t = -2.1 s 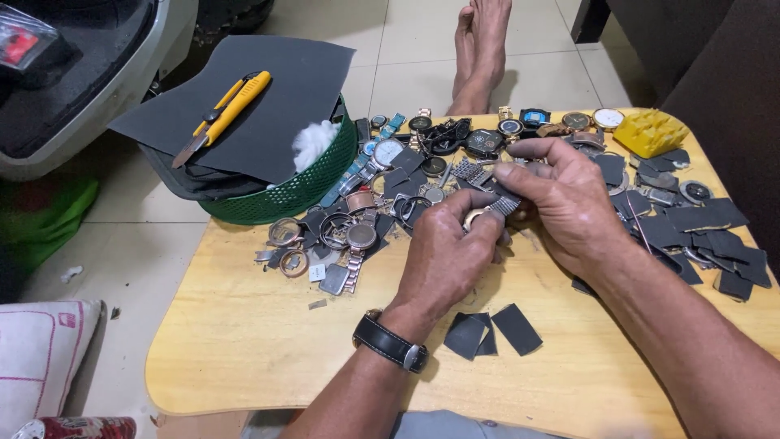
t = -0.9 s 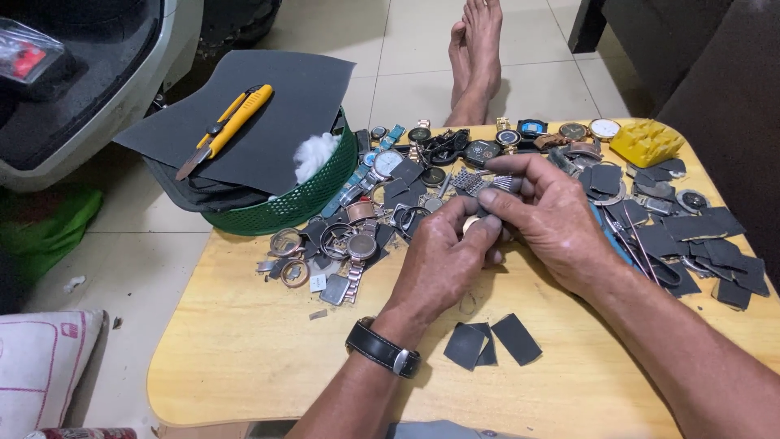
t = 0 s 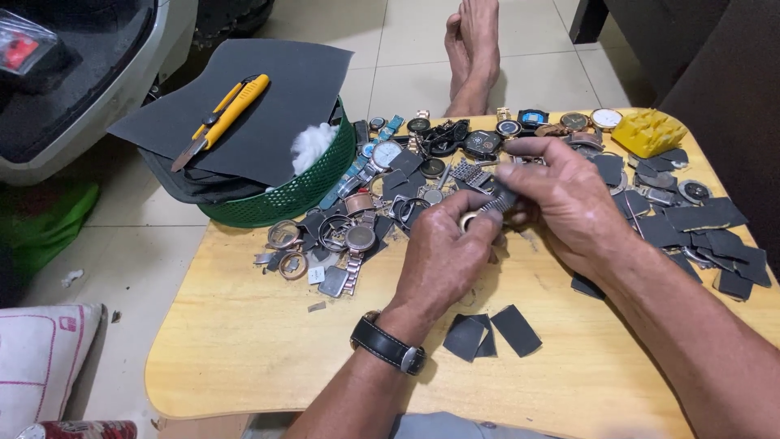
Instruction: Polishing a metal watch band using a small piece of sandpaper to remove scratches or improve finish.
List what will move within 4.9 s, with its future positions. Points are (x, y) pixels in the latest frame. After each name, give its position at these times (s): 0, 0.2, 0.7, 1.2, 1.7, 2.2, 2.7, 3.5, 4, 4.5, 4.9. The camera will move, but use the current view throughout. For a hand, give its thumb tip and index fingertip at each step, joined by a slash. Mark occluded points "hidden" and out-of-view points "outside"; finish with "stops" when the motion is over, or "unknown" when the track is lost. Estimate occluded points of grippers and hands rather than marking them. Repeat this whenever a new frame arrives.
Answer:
gold-cased watch with silver metal band: (489, 213) (473, 212) (469, 213) (470, 210) (477, 206) (478, 209) (471, 206) (479, 203) (478, 202) (495, 202) (495, 206)
small dark sandpaper piece: (503, 198) (488, 208) (486, 208) (504, 180) (508, 179) (506, 183) (501, 179) (494, 180) (495, 186) (507, 182) (513, 190)
left hand: (488, 219)/(501, 211) (477, 217)/(494, 208) (471, 219)/(492, 208) (480, 214)/(496, 208) (483, 216)/(498, 200) (489, 220)/(501, 200) (483, 210)/(495, 198) (470, 209)/(477, 171) (482, 208)/(490, 203) (485, 211)/(493, 205) (494, 217)/(495, 213)
right hand: (500, 167)/(511, 148) (483, 189)/(494, 153) (480, 191)/(492, 153) (478, 187)/(492, 154) (484, 188)/(496, 160) (484, 191)/(495, 154) (489, 177)/(501, 156) (494, 170)/(500, 174) (488, 178)/(504, 145) (512, 158)/(515, 149) (509, 163)/(515, 148)

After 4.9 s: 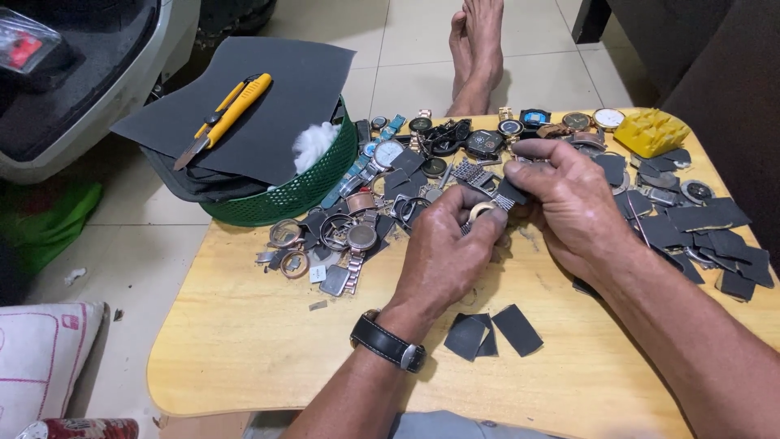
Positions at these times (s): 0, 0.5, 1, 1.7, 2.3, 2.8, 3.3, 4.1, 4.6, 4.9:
gold-cased watch with silver metal band: (496, 205) (504, 207) (499, 202) (473, 207) (494, 203) (474, 202) (501, 202) (497, 203) (475, 202) (476, 203)
small dark sandpaper piece: (514, 189) (521, 183) (517, 177) (497, 183) (501, 186) (494, 204) (520, 180) (510, 187) (500, 206) (501, 204)
left hand: (495, 216)/(496, 212) (495, 223)/(504, 212) (488, 219)/(500, 208) (481, 215)/(495, 208) (489, 217)/(502, 206) (478, 214)/(491, 201) (489, 217)/(501, 208) (488, 217)/(500, 206) (478, 212)/(491, 202) (486, 213)/(502, 203)
right hand: (510, 162)/(517, 147) (523, 158)/(534, 147) (517, 158)/(527, 143) (490, 191)/(498, 150) (500, 169)/(507, 149) (482, 179)/(491, 147) (522, 152)/(533, 142) (505, 163)/(517, 148) (493, 179)/(496, 163) (496, 169)/(496, 158)

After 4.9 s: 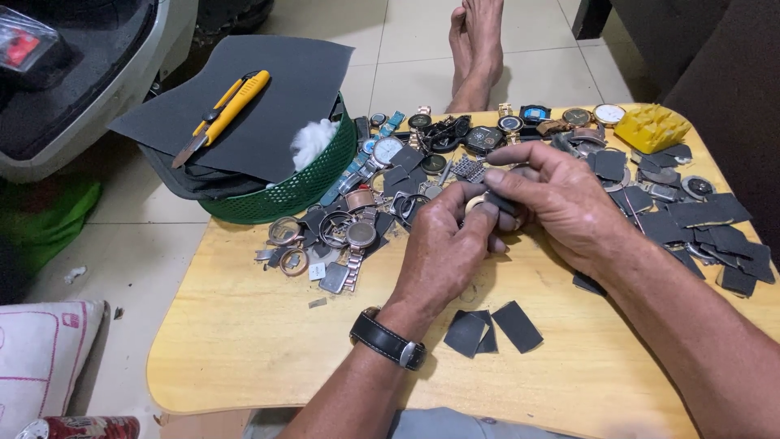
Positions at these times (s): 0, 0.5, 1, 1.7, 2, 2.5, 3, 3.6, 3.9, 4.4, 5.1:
gold-cased watch with silver metal band: (477, 200) (492, 205) (487, 207) (501, 203) (501, 203) (503, 199) (478, 186) (472, 193) (466, 195) (489, 199) (491, 201)
small dark sandpaper piece: (501, 201) (501, 190) (500, 192) (512, 191) (511, 191) (519, 174) (517, 169) (492, 192) (483, 196) (497, 182) (500, 184)
left hand: (487, 210)/(502, 200) (494, 212)/(510, 206) (495, 215)/(507, 213) (491, 209)/(505, 209) (487, 210)/(502, 209) (488, 211)/(501, 211) (458, 192)/(468, 178) (476, 198)/(478, 170) (471, 199)/(477, 190) (486, 201)/(500, 203) (477, 205)/(492, 195)
right hand: (496, 166)/(497, 155) (495, 161)/(506, 150) (488, 167)/(508, 141) (507, 156)/(510, 148) (507, 157)/(523, 145) (517, 152)/(520, 143) (519, 144)/(535, 134) (487, 167)/(507, 147) (481, 172)/(508, 143) (504, 159)/(516, 149) (505, 162)/(518, 144)

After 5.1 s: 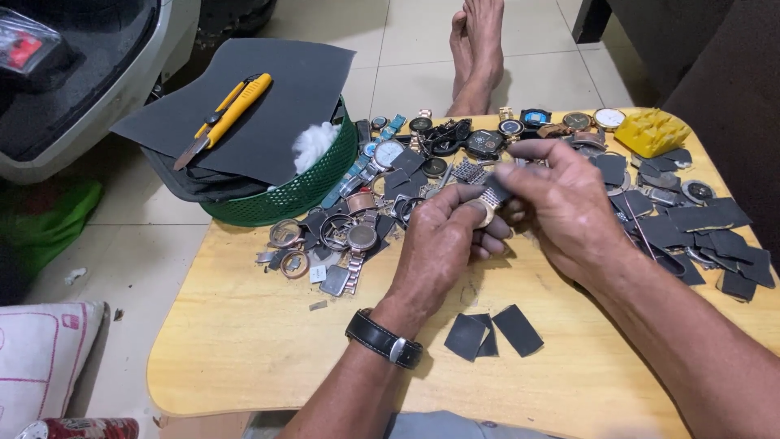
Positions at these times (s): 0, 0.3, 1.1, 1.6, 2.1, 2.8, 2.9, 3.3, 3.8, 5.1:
gold-cased watch with silver metal band: (489, 204) (492, 203) (490, 204) (490, 199) (489, 195) (474, 203) (480, 203) (491, 207) (481, 218) (484, 195)
small dark sandpaper piece: (498, 187) (495, 192) (501, 191) (507, 187) (509, 196) (491, 207) (497, 203) (501, 195) (487, 202) (506, 187)
right hand: (503, 165)/(516, 147) (492, 171)/(507, 150) (501, 165)/(510, 150) (504, 162)/(502, 154) (502, 166)/(513, 148) (476, 177)/(488, 156) (488, 171)/(501, 154) (502, 165)/(513, 151) (488, 175)/(508, 145) (502, 163)/(500, 151)

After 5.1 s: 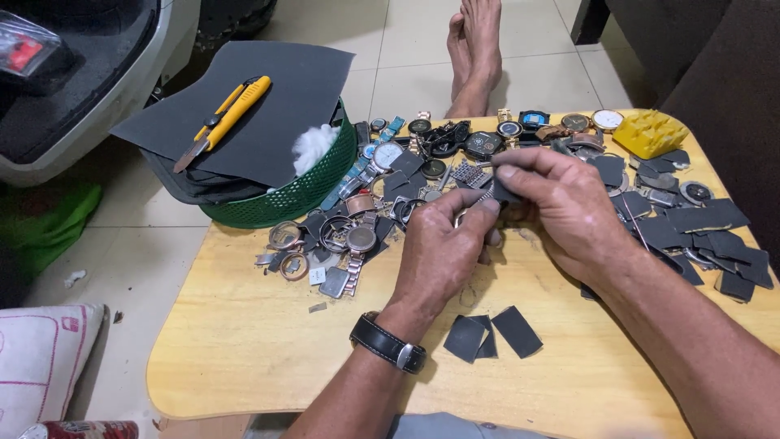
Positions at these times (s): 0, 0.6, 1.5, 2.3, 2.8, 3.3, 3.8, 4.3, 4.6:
gold-cased watch with silver metal band: (484, 198) (486, 204) (495, 202) (501, 201) (484, 196) (495, 210) (481, 198) (485, 207) (473, 200)
small dark sandpaper piece: (506, 189) (505, 198) (513, 170) (506, 180) (496, 207) (504, 200) (502, 206) (502, 203) (493, 208)
left hand: (485, 207)/(494, 204) (487, 212)/(500, 208) (480, 205)/(493, 211) (490, 211)/(505, 212) (473, 205)/(493, 208) (489, 214)/(507, 217) (477, 204)/(498, 207) (487, 212)/(506, 215) (474, 206)/(494, 208)
right hand: (501, 165)/(500, 154) (493, 174)/(505, 153) (497, 172)/(508, 156) (506, 157)/(509, 145) (481, 180)/(488, 156) (491, 167)/(503, 154) (489, 171)/(494, 160) (497, 168)/(503, 162) (486, 172)/(493, 165)

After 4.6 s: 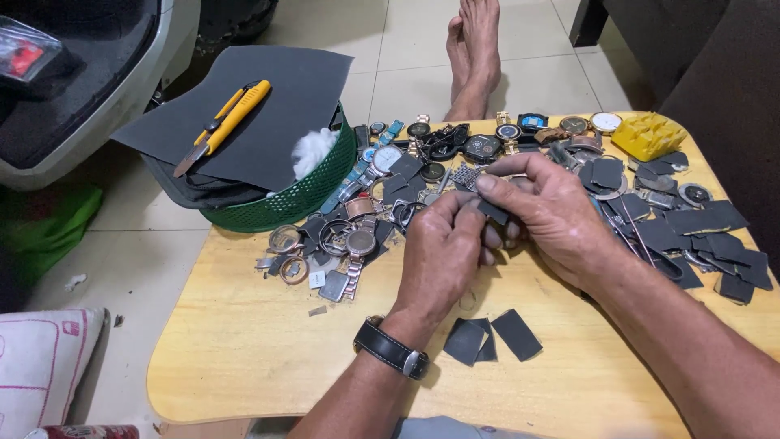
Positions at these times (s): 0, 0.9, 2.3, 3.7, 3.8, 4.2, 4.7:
gold-cased watch with silver metal band: (473, 204) (474, 208) (475, 203) (488, 208) (492, 211) (490, 215) (504, 206)
small dark sandpaper piece: (492, 211) (491, 207) (492, 211) (494, 206) (498, 206) (503, 203) (511, 193)
left hand: (474, 210)/(494, 211) (473, 213)/(496, 213) (479, 210)/(499, 205) (483, 207)/(503, 213) (485, 213)/(506, 211) (481, 212)/(498, 210) (489, 217)/(505, 217)
right hand: (485, 176)/(492, 168) (485, 177)/(491, 178) (479, 178)/(493, 173) (480, 179)/(486, 167) (479, 180)/(482, 168) (497, 175)/(503, 157) (504, 164)/(507, 157)

